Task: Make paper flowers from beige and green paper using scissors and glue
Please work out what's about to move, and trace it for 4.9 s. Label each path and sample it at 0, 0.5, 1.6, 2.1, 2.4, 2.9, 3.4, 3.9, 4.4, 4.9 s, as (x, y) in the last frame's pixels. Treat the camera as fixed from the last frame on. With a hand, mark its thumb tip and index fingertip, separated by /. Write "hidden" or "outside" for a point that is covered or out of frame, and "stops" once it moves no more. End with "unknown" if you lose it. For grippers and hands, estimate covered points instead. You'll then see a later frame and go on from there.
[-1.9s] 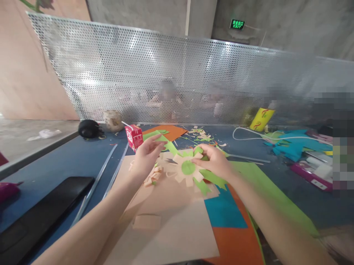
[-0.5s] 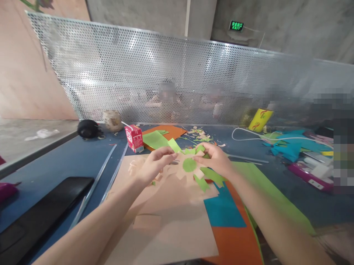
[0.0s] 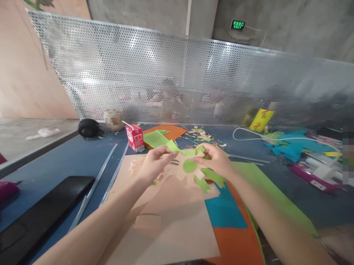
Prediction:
beige and green paper flower: (190, 166) (190, 164) (191, 162) (193, 158) (193, 157) (193, 159) (193, 157) (190, 162) (189, 161) (195, 152)
left hand: (177, 153)/(174, 157) (176, 151)/(172, 159) (170, 147)/(166, 139) (172, 148)/(170, 142) (172, 148)/(171, 143) (174, 150)/(173, 143) (172, 147)/(172, 146) (182, 159)/(178, 153) (181, 156)/(177, 155) (174, 151)/(171, 144)
right hand: (194, 158)/(197, 155) (195, 158)/(197, 154) (196, 155)/(199, 153) (199, 152)/(202, 150) (199, 151)/(201, 149) (198, 152)/(201, 150) (199, 151)/(202, 148) (196, 156)/(198, 152) (196, 156)/(198, 152) (201, 147)/(204, 147)

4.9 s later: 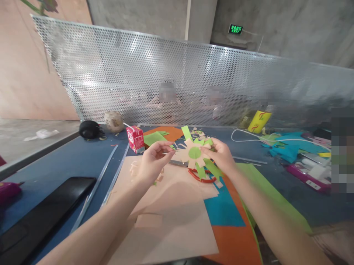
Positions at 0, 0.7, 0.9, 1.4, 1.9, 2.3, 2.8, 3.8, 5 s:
left hand: (174, 152)/(172, 145) (175, 152)/(176, 146) (175, 150)/(176, 146) (176, 153)/(180, 150) (179, 155)/(182, 153) (179, 159)/(183, 156) (177, 183)/(181, 188) (215, 246)/(214, 198) outside/(242, 234)

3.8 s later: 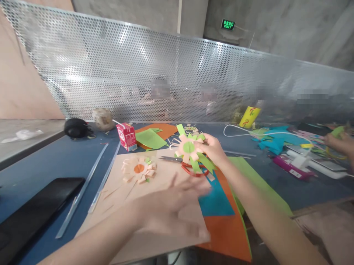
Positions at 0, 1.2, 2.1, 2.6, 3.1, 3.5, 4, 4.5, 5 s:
beige and green paper flower: (189, 147) (190, 147) (188, 148) (188, 149) (187, 150) (184, 160) stops
left hand: (205, 237)/(206, 192) (218, 254)/(230, 223) (210, 231)/(220, 217) (199, 205)/(199, 191) (185, 177)/(191, 174) (161, 146)/(167, 139) (164, 143)/(170, 144) (171, 148)/(173, 154) (176, 157)/(172, 156)
right hand: (195, 143)/(195, 141) (195, 143)/(199, 143) (194, 144)/(197, 143) (193, 144)/(196, 144) (192, 145)/(195, 145) (188, 153)/(192, 150) (188, 153)/(191, 150) stops

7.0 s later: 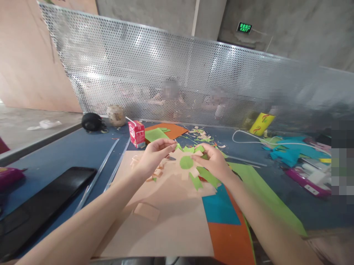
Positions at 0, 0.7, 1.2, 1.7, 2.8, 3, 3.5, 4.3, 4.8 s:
beige and green paper flower: (186, 162) (186, 162) (193, 152) (193, 153) (170, 136) (171, 136) (165, 135) (168, 137) (168, 138)
yellow hot glue gun: hidden hidden hidden hidden (217, 157) (216, 157) (212, 140) (203, 146) (200, 147)
left hand: (176, 145)/(175, 144) (177, 146)/(176, 143) (172, 142)/(171, 145) (175, 145)/(179, 148) (165, 141)/(161, 143) (166, 142)/(162, 143) (162, 141)/(158, 143) (166, 142)/(163, 141) (167, 143)/(164, 142)
right hand: (194, 156)/(194, 154) (193, 156)/(194, 154) (202, 151)/(201, 149) (200, 160)/(199, 163) (211, 157)/(219, 160) (209, 157)/(217, 160) (210, 143)/(214, 148) (195, 155)/(210, 149) (194, 156)/(208, 152)

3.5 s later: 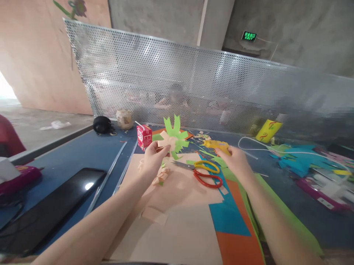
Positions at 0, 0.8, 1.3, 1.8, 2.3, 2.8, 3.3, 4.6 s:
yellow hot glue gun: (219, 146) (209, 151) (206, 153) (207, 155) stops
left hand: (171, 145)/(167, 147) (174, 147)/(172, 146) (175, 147)/(172, 146) (174, 145)/(171, 141) (173, 143)/(170, 140) (171, 142)/(170, 140) (171, 142)/(169, 140) (168, 141)/(167, 138)
right hand: (217, 149)/(221, 154) (202, 161)/(217, 155) (202, 162)/(215, 158) (203, 164)/(213, 158) (206, 165)/(214, 161) (205, 166)/(214, 161) (204, 167)/(213, 161) (205, 164)/(215, 162)

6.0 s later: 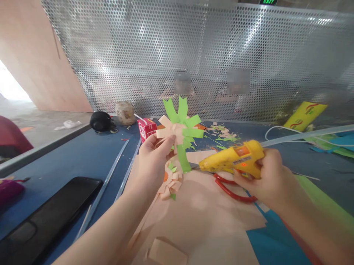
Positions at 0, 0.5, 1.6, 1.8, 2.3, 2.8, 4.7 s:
beige and green paper flower: (179, 130) (179, 129) (207, 146) (210, 151) (213, 157) (216, 159) (222, 162)
yellow hot glue gun: (235, 158) (236, 149) (273, 159) stops
left hand: (176, 136)/(172, 136) (177, 135)/(173, 135) (203, 153)/(197, 153) (206, 157)/(202, 157) (210, 164)/(202, 164) (211, 164)/(208, 162) (224, 162)/(208, 159)
right hand: (233, 170)/(248, 161) (236, 160)/(250, 152) (223, 179)/(228, 175) (223, 183)/(228, 182) (233, 186)/(247, 194) (238, 168)/(240, 168) (237, 163)/(235, 161)

